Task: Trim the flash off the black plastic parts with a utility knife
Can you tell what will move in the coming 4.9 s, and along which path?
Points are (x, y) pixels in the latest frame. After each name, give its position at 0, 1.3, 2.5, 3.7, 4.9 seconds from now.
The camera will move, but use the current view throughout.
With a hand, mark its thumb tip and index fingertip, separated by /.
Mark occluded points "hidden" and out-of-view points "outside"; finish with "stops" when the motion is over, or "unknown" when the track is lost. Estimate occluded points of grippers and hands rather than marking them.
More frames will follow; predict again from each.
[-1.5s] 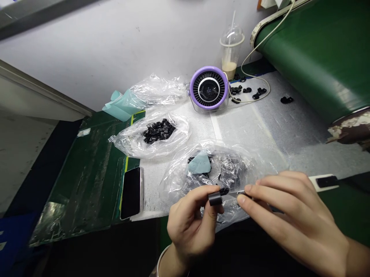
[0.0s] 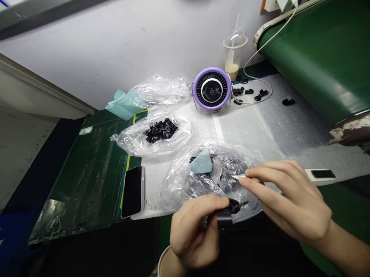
white utility knife: (289, 176) (300, 159) (282, 156) (263, 186) (298, 177)
black plastic part: (227, 212) (226, 204) hidden hidden hidden
large clear plastic bag of parts: (215, 175) (224, 180) (227, 180) (215, 169) (215, 169)
left hand: (216, 209)/(225, 200) (215, 207)/(224, 194) (213, 170)/(216, 166) (223, 201)/(225, 182) (223, 203)/(220, 184)
right hand: (262, 189)/(241, 186) (268, 152)/(277, 162) (274, 143)/(279, 141) (245, 190)/(241, 178) (246, 202)/(244, 209)

